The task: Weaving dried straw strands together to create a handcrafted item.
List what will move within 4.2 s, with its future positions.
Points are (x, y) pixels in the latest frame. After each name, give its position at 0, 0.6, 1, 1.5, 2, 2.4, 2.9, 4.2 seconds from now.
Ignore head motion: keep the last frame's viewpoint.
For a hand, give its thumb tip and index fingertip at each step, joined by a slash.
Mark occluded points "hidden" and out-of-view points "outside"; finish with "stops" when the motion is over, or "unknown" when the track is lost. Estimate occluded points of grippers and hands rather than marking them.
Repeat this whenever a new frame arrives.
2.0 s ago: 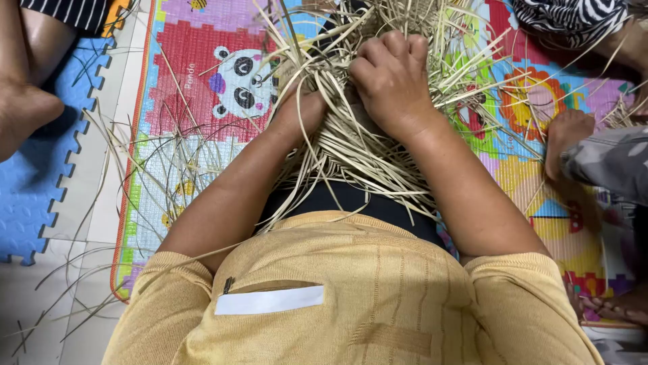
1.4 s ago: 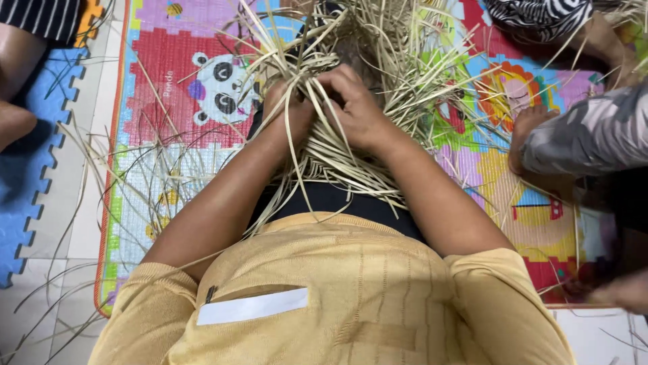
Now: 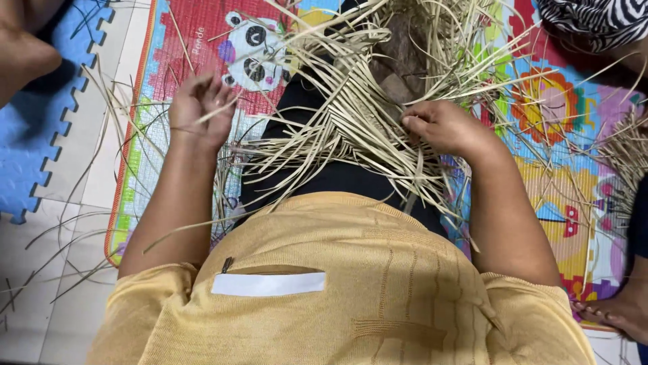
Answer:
partly woven straw piece: (362, 109) (357, 109) (352, 107) stops
left hand: (215, 72)/(212, 62) (340, 89)/(338, 92) (339, 94)/(339, 89) (336, 95)/(336, 91) (337, 98)/(335, 93) (337, 94)/(340, 90) (340, 90)/(341, 85) (344, 83)/(343, 85)
right hand: (405, 121)/(414, 136) (365, 88)/(373, 97) (364, 99)/(375, 89) (363, 97)/(374, 83) (345, 92)/(331, 84) (347, 93)/(335, 83) (353, 108)/(338, 95) (342, 98)/(339, 83)

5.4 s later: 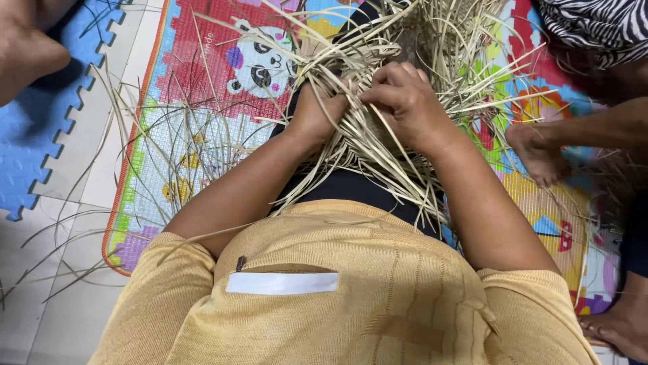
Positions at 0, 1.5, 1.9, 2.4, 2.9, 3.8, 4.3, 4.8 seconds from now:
left hand: (352, 99)/(356, 93) (338, 109)/(336, 112) (337, 109)/(330, 121) (337, 111)/(339, 114) (337, 105)/(340, 105) (339, 105)/(341, 104) (343, 110)/(344, 102) (348, 101)/(348, 95)
right hand: (363, 111)/(359, 97) (361, 120)/(383, 127) (345, 112)/(336, 101) (345, 120)/(337, 110) (347, 116)/(347, 120) (355, 119)/(337, 106) (345, 98)/(349, 90) (359, 115)/(348, 103)

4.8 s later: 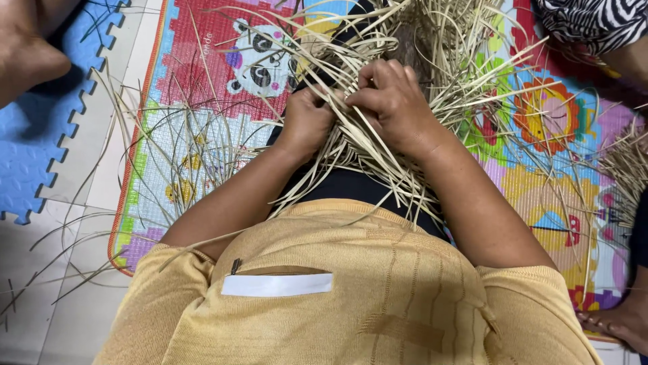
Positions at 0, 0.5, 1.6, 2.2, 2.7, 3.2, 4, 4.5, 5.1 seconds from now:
partly woven straw piece: (356, 118) (357, 115) (357, 113) (359, 111) (366, 113) (365, 112) (368, 115) (363, 114) (376, 116)
left hand: (346, 99)/(346, 92) (349, 100)/(343, 107) (364, 76)/(354, 87) (368, 68)/(345, 57) (369, 63)/(347, 66) (364, 60)/(347, 62) (367, 61)/(362, 64) (354, 74)/(308, 73) (427, 139)/(424, 130)
right hand: (357, 113)/(345, 101) (350, 106)/(340, 114) (369, 106)/(376, 104) (368, 126)/(376, 116) (395, 147)/(400, 155) (487, 202)/(493, 215) (551, 212)/(564, 203) (374, 101)/(382, 90) (438, 146)/(428, 143)

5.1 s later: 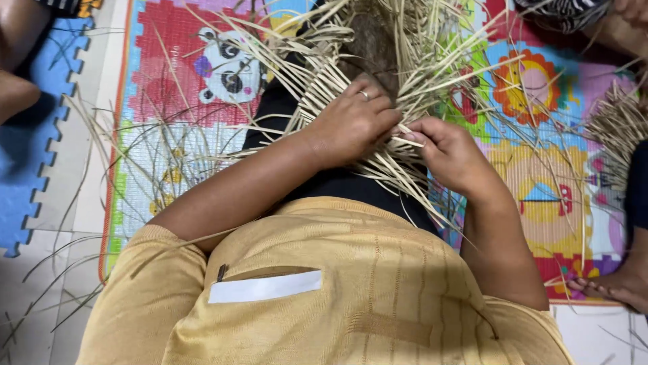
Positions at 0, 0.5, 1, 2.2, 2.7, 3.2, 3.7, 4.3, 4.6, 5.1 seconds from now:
partly woven straw piece: (342, 109) (353, 117) (351, 118) (347, 114) (336, 119) stops
single dried straw strand: (407, 134) (424, 128) (435, 129) (446, 125) (382, 128) (349, 110) (390, 103) hidden hidden hidden
left hand: (396, 127)/(393, 118) (382, 127)/(382, 124) (384, 122)/(384, 124) (373, 125)/(368, 127) (380, 146)/(383, 131) (280, 132)/(275, 144) (206, 129)/(205, 141) (150, 199)/(147, 205) (167, 199)/(163, 212) (159, 160)/(158, 162)
right hand: (410, 133)/(400, 131) (465, 136)/(459, 131) (487, 138)/(482, 135) (554, 130)/(561, 124) (384, 143)/(375, 105) (414, 88)/(407, 89) (582, 68)/(566, 66) (539, 126)/(529, 133) (472, 175)/(472, 178) (461, 165)/(460, 166)

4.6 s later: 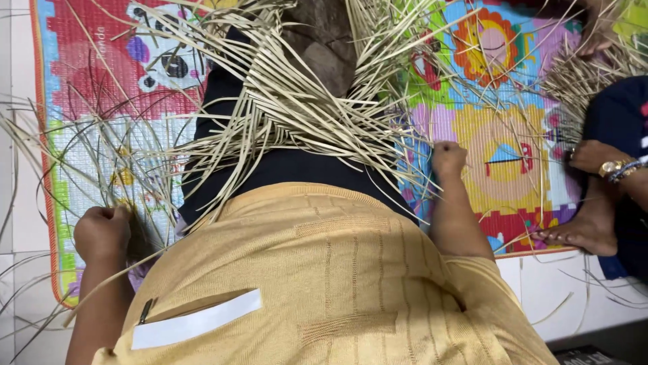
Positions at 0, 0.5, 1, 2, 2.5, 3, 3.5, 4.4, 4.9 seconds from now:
partly woven straw piece: (299, 99) (299, 99) (299, 99) (299, 99) (299, 99) (299, 99) (299, 99) (299, 99) (279, 100)
single dried straw strand: hidden hidden (329, 118) (387, 123) (241, 86) (37, 100) (254, 97) (236, 95) (234, 113)
left hand: (118, 205)/(116, 220) (96, 164)/(95, 166) (227, 137)/(238, 125) (264, 134)/(259, 148) outside (10, 107)/(16, 113) (249, 109)/(238, 114) (208, 120)/(213, 120) (225, 123)/(228, 132)
right hand: (439, 142)/(439, 145) (427, 133)/(427, 134) (421, 123)/(421, 122) (510, 123)/(497, 110) (499, 65)/(491, 70) (563, 49)/(547, 54) (276, 107)/(259, 98) outside (253, 88)/(258, 85)

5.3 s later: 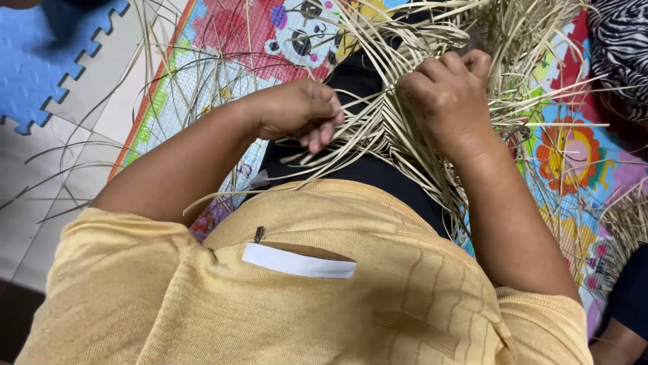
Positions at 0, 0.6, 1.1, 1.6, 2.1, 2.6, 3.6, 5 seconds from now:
partly woven straw piece: (397, 109) (400, 110) (404, 106) (405, 106) (410, 107) (404, 104) (409, 104) (398, 106)
single dried straw strand: (359, 101) (364, 108) (390, 83) (402, 76) (416, 70) hidden hidden hidden
left hand: (335, 110)/(339, 124) (343, 126)/(332, 136) (336, 129)/(326, 140) (389, 85)/(373, 99) (402, 80)/(398, 80) (392, 73)/(372, 76) (396, 77)/(386, 78) (399, 76)/(394, 78)
right hand: (399, 88)/(402, 89) (398, 93)/(400, 90) (425, 59)/(428, 61) (425, 57)/(427, 61) (423, 58)/(426, 62) (532, 8)/(526, 4) (463, 49)/(468, 44) (417, 88)/(428, 72)

